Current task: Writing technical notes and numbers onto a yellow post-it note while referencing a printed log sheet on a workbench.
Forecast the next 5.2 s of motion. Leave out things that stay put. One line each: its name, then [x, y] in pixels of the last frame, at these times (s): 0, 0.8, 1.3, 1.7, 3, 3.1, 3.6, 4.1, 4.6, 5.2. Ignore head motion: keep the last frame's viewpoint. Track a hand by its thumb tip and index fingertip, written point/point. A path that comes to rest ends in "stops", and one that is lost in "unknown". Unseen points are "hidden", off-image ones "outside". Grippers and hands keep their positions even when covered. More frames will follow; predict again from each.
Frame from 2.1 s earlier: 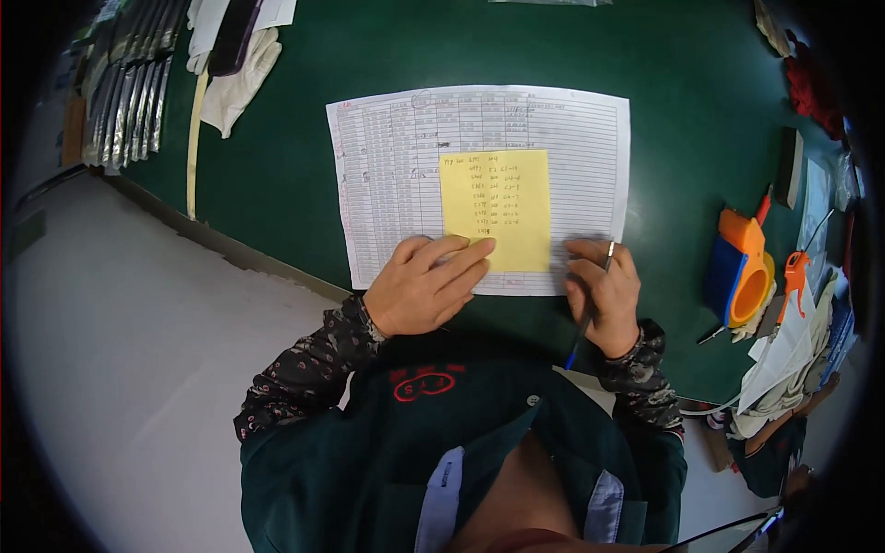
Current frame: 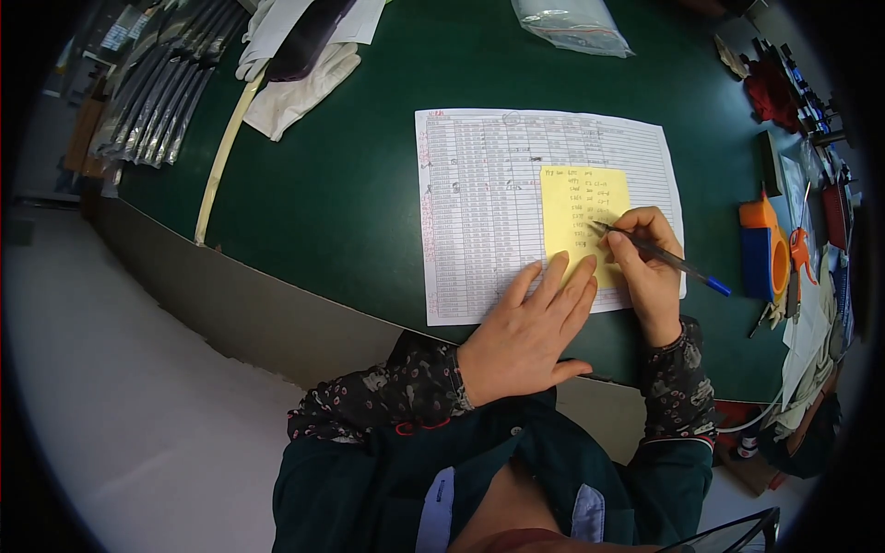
right hand: [610, 237]/[615, 230] [603, 242]/[616, 250] [599, 245]/[611, 252] [603, 243]/[617, 251] [614, 242]/[627, 251] [616, 242]/[629, 251] stops

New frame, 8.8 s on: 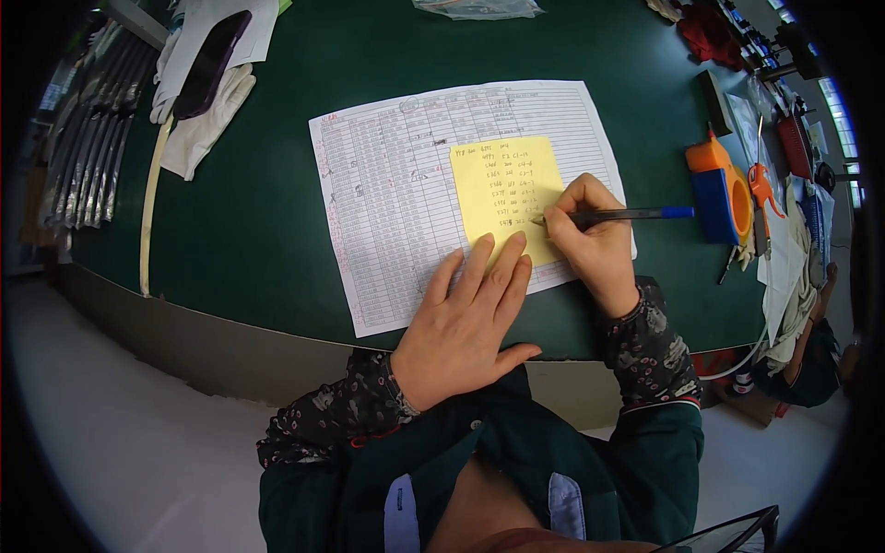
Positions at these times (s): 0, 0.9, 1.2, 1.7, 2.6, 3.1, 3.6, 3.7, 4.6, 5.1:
black pen with blue cap: hidden [625, 213] [625, 211] [625, 211] [634, 210] [628, 209] [643, 229] [648, 258] [641, 179] [655, 166]

